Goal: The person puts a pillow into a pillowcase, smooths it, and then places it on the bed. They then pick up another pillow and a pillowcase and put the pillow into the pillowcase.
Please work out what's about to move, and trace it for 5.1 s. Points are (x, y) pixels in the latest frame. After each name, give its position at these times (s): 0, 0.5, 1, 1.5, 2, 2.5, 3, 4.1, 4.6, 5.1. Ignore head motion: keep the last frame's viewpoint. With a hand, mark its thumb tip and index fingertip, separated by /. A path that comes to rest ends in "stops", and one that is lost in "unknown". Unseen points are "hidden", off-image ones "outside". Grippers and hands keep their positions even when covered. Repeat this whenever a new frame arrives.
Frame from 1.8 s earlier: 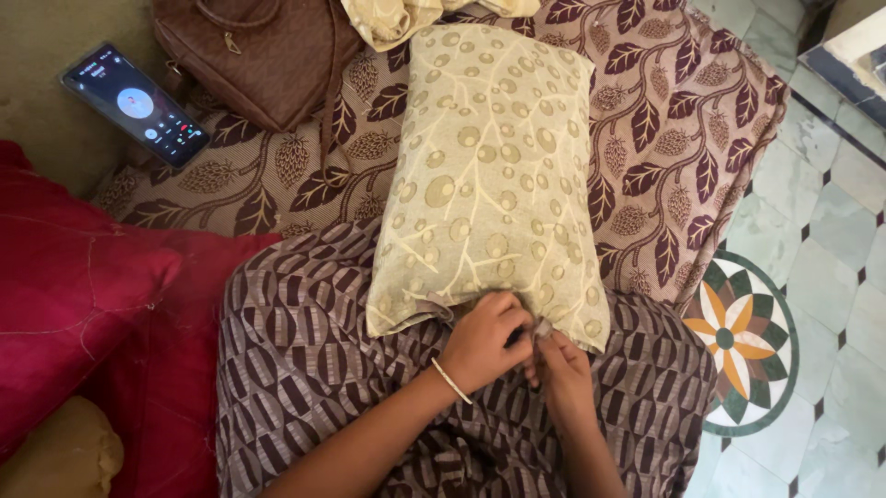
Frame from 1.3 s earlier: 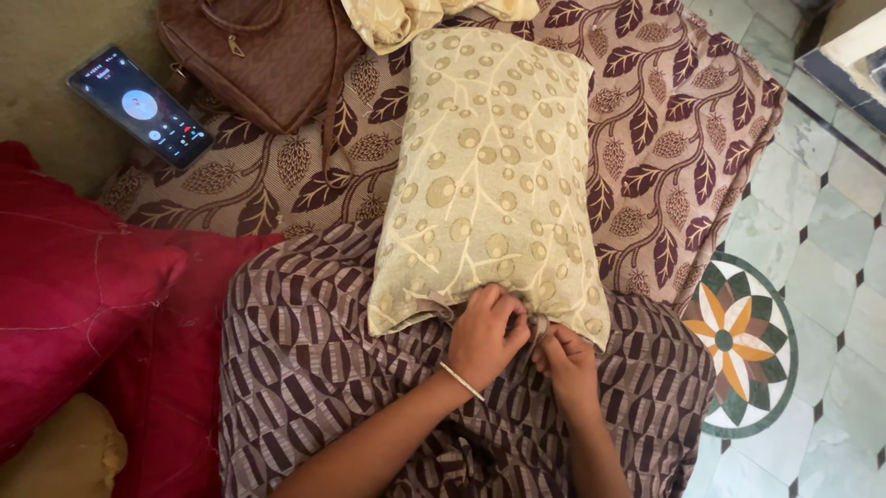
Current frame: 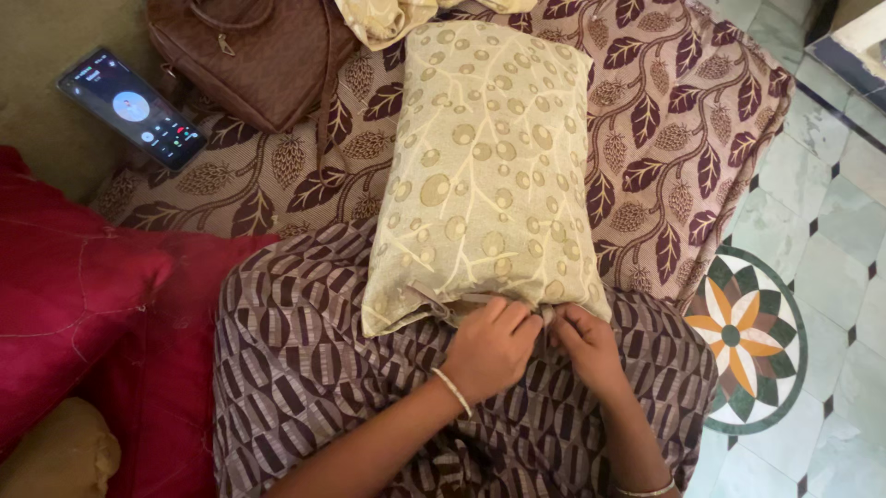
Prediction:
beige patterned pillow: (489, 173) (494, 174) (488, 172) (488, 172) (491, 172) (492, 172) (484, 173) (554, 165) (504, 169) (523, 177)
left hand: (530, 331)/(534, 318) (535, 318)/(526, 304) (525, 309)/(518, 289) (507, 312)/(515, 290) (496, 308)/(506, 294) (482, 293)/(493, 286) (399, 223)/(381, 212) (445, 171)/(448, 99) (419, 179)/(402, 161) (403, 123)/(363, 121)
right hand: (558, 320)/(553, 330) (556, 320)/(549, 321) (549, 308)/(544, 312) (537, 335)/(541, 328) (553, 322)/(551, 320) (562, 313)/(563, 311) (610, 223)/(607, 222) (684, 172)/(662, 185) (567, 221)/(560, 234) (652, 232)/(659, 256)

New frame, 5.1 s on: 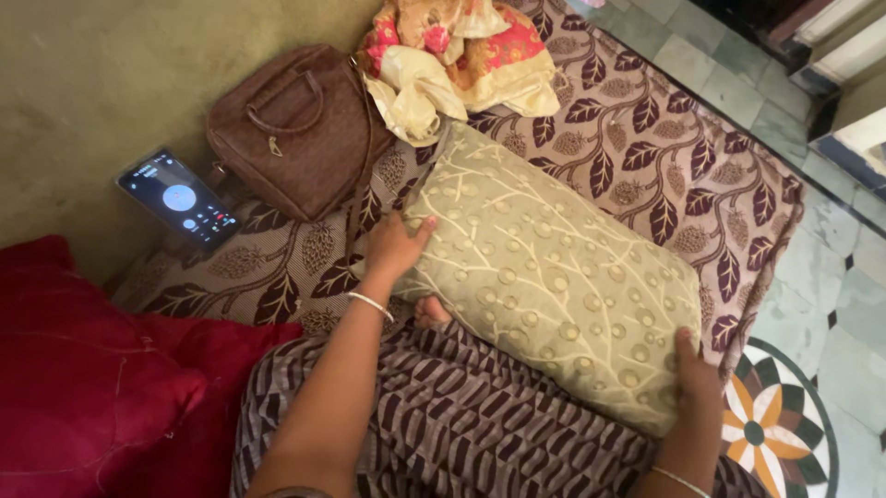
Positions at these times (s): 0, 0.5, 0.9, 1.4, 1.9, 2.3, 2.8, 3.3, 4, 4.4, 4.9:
beige patterned pillow: (547, 270) (545, 258) (506, 244) (510, 257) (506, 257) (513, 255) (507, 253) stops
left hand: (434, 220)/(394, 212) (410, 194)/(409, 211) (388, 224)/(370, 221) (479, 263)/(457, 214) (480, 273)/(451, 220) (472, 277)/(448, 223) (454, 242)/(443, 229) (487, 256)/(480, 215) (487, 251)/(466, 204) (479, 240)/(463, 203) (477, 241)/(463, 205)
right hand: (677, 328)/(683, 350) (711, 305)/(695, 320) (646, 252)/(661, 246) (486, 212)/(505, 182) (478, 223)/(498, 196) (441, 151)/(454, 125) (546, 147)/(564, 117) (566, 208)/(591, 192) (491, 207)/(514, 182) (479, 258)/(503, 223) (590, 257)/(624, 242)

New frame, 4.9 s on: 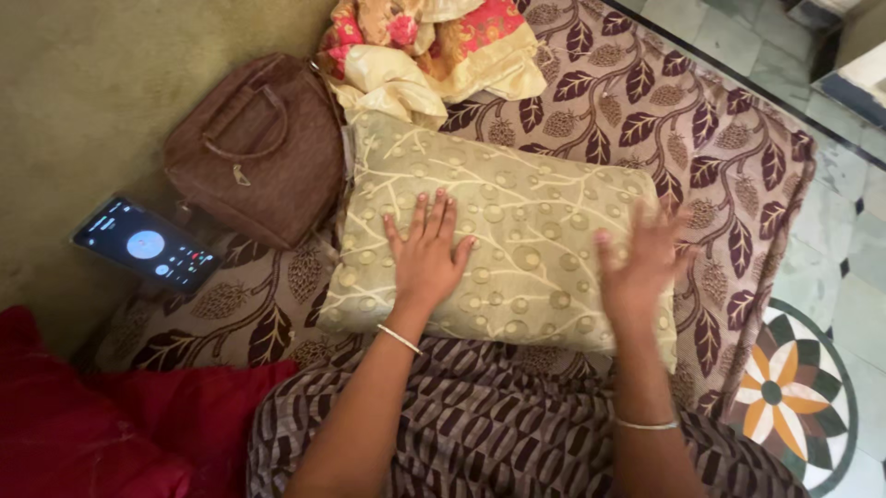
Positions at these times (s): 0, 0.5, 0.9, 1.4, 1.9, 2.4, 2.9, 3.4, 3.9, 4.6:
left hand: (468, 236)/(450, 199) (370, 217)/(295, 187) (288, 260)/(240, 264) (279, 254)/(232, 256) (287, 253)/(234, 253) (290, 265)/(243, 267) (290, 263)/(235, 266) (283, 255)/(233, 260) (271, 258)/(233, 258) (277, 252)/(204, 255)
right hand: (589, 242)/(625, 221) (583, 256)/(610, 235) stops

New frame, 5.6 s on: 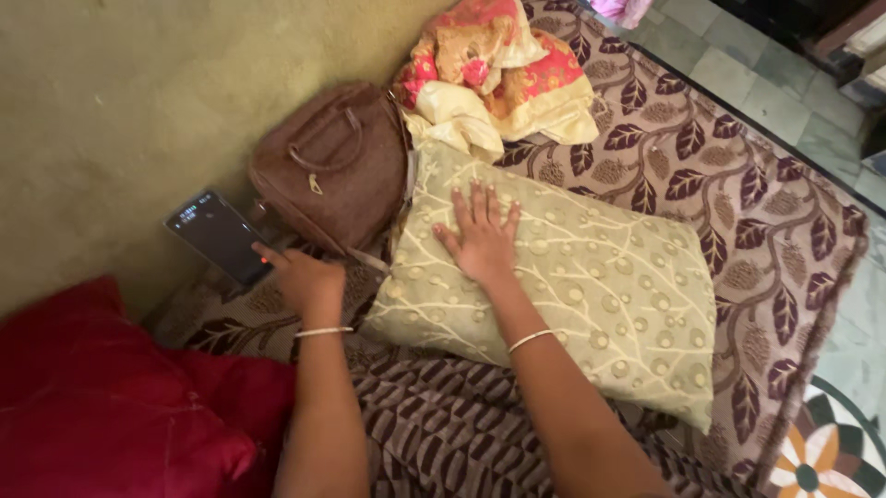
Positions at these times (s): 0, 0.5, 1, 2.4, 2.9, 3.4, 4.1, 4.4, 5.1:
beige patterned pillow: (548, 279) (553, 282) (553, 277) (698, 407) (577, 315) (579, 322) (588, 310) (591, 310) (577, 318)
left hand: (330, 268)/(292, 260) (469, 256)/(450, 216) (468, 262)/(443, 223) (412, 144)/(428, 146) (555, 234)/(551, 203) (546, 261)/(511, 221) (510, 260)/(468, 225) (502, 258)/(468, 225) (417, 275)/(390, 287)
right hand: (433, 226)/(455, 187) (458, 216)/(475, 182) (536, 215)/(570, 190) outside (539, 234)/(543, 215) (612, 267)/(631, 246) (668, 307)/(699, 292) (679, 301)/(712, 289) (702, 379)/(695, 402)

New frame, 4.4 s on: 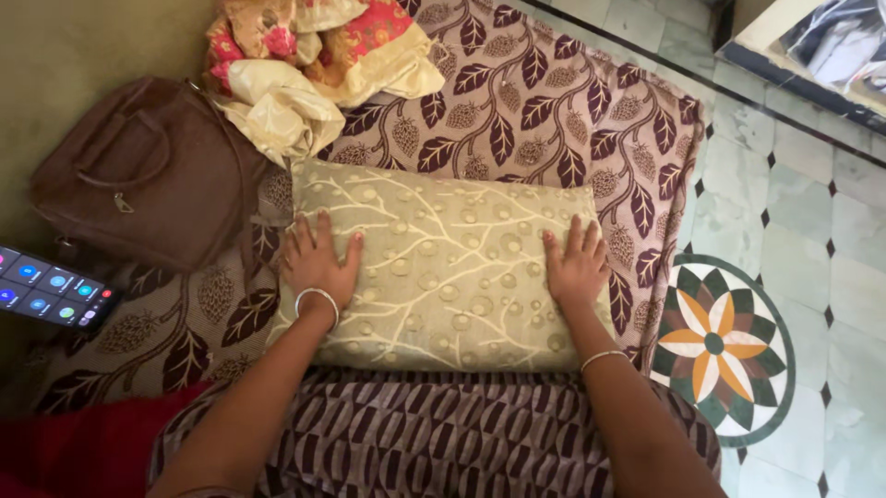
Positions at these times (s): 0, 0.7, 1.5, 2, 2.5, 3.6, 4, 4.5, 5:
beige patterned pillow: (443, 270) (444, 338) (445, 266) (462, 265) (435, 214) (388, 341) (287, 428) (249, 418) (351, 277)
left hand: (360, 238)/(320, 211) (288, 274)/(270, 293) (306, 225)/(293, 239) (335, 263)/(316, 262) (368, 305)/(365, 314) (251, 267)/(244, 291) (389, 272)/(377, 230) (393, 273)/(354, 228) (336, 170)/(272, 187)
right hand: (547, 237)/(578, 217) (588, 303)/(592, 324) (602, 251)/(597, 266) (618, 259)/(614, 280) (621, 227)/(622, 245) (607, 319)/(611, 330) (433, 261)/(435, 237) (456, 246)/(482, 217) (569, 202)/(592, 229)

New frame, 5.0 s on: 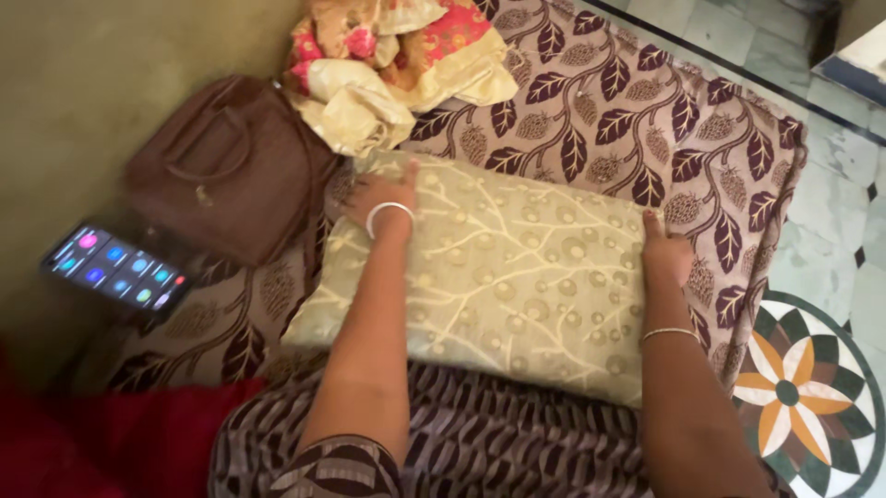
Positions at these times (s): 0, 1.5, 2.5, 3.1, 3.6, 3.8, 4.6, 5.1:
beige patterned pillow: (487, 277) (754, 287) (883, 229) outside stops
red satin pillow: (42, 443) (42, 443) (42, 443) (42, 443) outside outside (470, 295) (566, 271)
left hand: (416, 163)/(352, 176) (451, 194)/(431, 197) (492, 271)/(498, 267) outside outside outside (594, 275)/(506, 210) (591, 261)/(569, 236)
right hand: (648, 212)/(667, 242) (715, 256)/(718, 256) (613, 246)/(651, 214) (552, 303)/(553, 299) (538, 316)/(540, 313) (546, 318)/(548, 317) (636, 440)/(603, 371) (640, 335)/(626, 312)

